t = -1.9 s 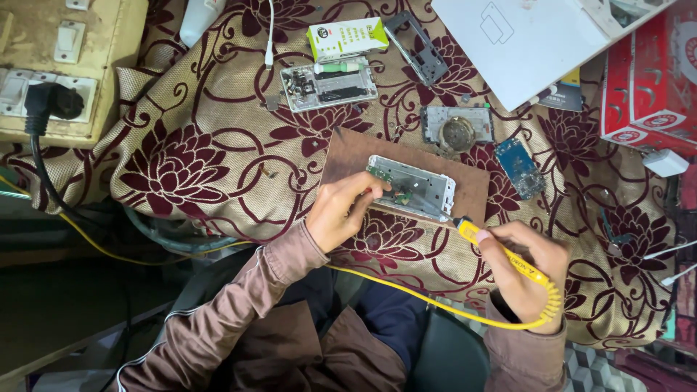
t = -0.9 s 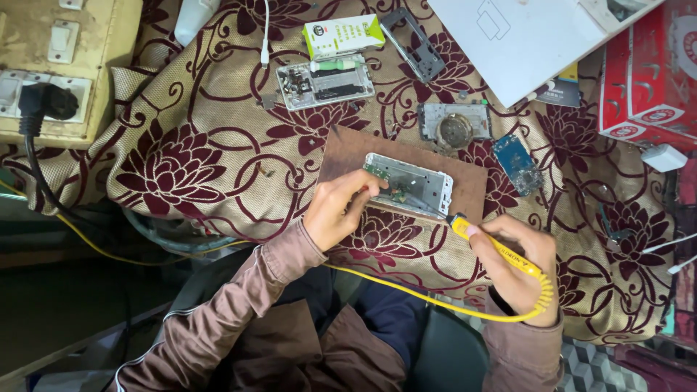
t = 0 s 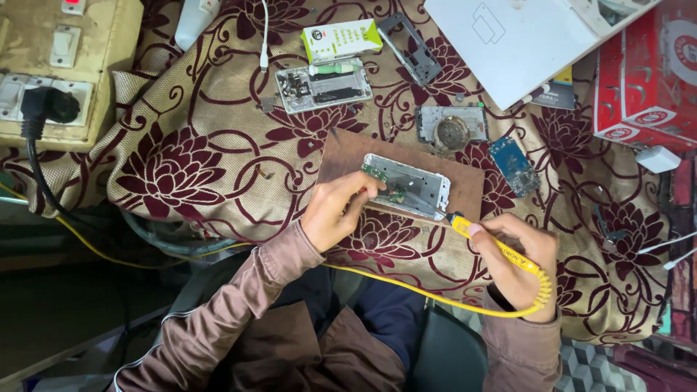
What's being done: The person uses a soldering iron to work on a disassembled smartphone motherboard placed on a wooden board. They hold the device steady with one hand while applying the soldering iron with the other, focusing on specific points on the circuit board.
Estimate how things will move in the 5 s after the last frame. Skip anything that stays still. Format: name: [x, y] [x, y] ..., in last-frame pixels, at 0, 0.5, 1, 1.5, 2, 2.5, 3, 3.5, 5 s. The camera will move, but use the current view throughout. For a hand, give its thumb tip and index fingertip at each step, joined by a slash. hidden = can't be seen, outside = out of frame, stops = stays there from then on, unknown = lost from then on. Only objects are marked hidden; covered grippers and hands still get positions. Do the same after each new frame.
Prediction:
right hand: [474, 231]/[476, 236] [486, 221]/[488, 245] [473, 233]/[474, 241] [486, 222]/[484, 242] [472, 232]/[475, 235] [481, 222]/[484, 242] [474, 225]/[472, 245] [483, 225]/[481, 235] [470, 242]/[474, 220]

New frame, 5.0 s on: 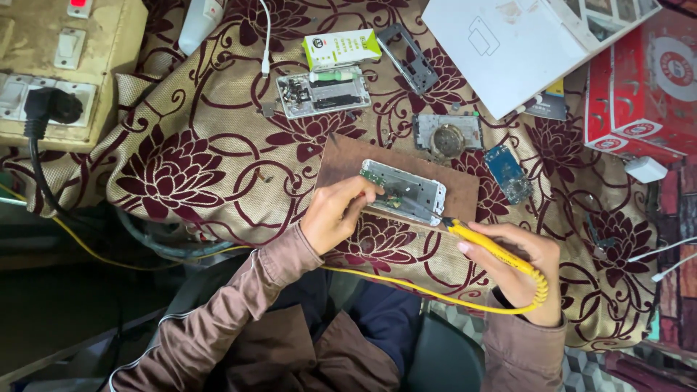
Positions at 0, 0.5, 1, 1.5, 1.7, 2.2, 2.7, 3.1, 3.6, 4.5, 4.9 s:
yellow soldering iron: [475, 237] [481, 233] [479, 237] [481, 236] [474, 237] [475, 236] [479, 237] [471, 237] [464, 240] [461, 247] [457, 247]
right hand: [467, 249]/[471, 228] [475, 231]/[479, 221] [481, 227]/[479, 243] [481, 224]/[477, 239] [475, 224]/[473, 243] [475, 226]/[474, 240] [480, 227]/[479, 240] [470, 228]/[470, 239] [462, 230]/[468, 244] [459, 234]/[465, 249] [454, 235]/[461, 249]

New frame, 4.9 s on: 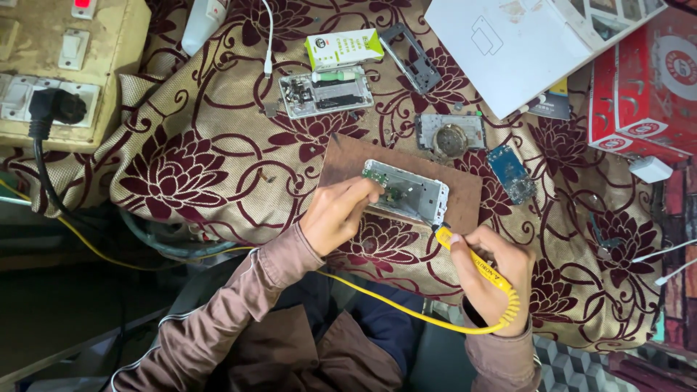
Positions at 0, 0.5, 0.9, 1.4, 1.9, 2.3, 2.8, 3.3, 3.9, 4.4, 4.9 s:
yellow soldering iron: [460, 249] [457, 248] [453, 248] [452, 253] [458, 248] [451, 251] [449, 252] [459, 249] [461, 252] [453, 252] [444, 259]
right hand: [457, 237]/[464, 250] [452, 238]/[458, 248] [451, 239]/[457, 246] [451, 240]/[458, 247] [462, 232]/[467, 250] [445, 242]/[453, 251] [445, 242]/[453, 251] [461, 231]/[467, 250] [458, 242]/[464, 247] [453, 241]/[460, 248] [437, 250]/[443, 246]

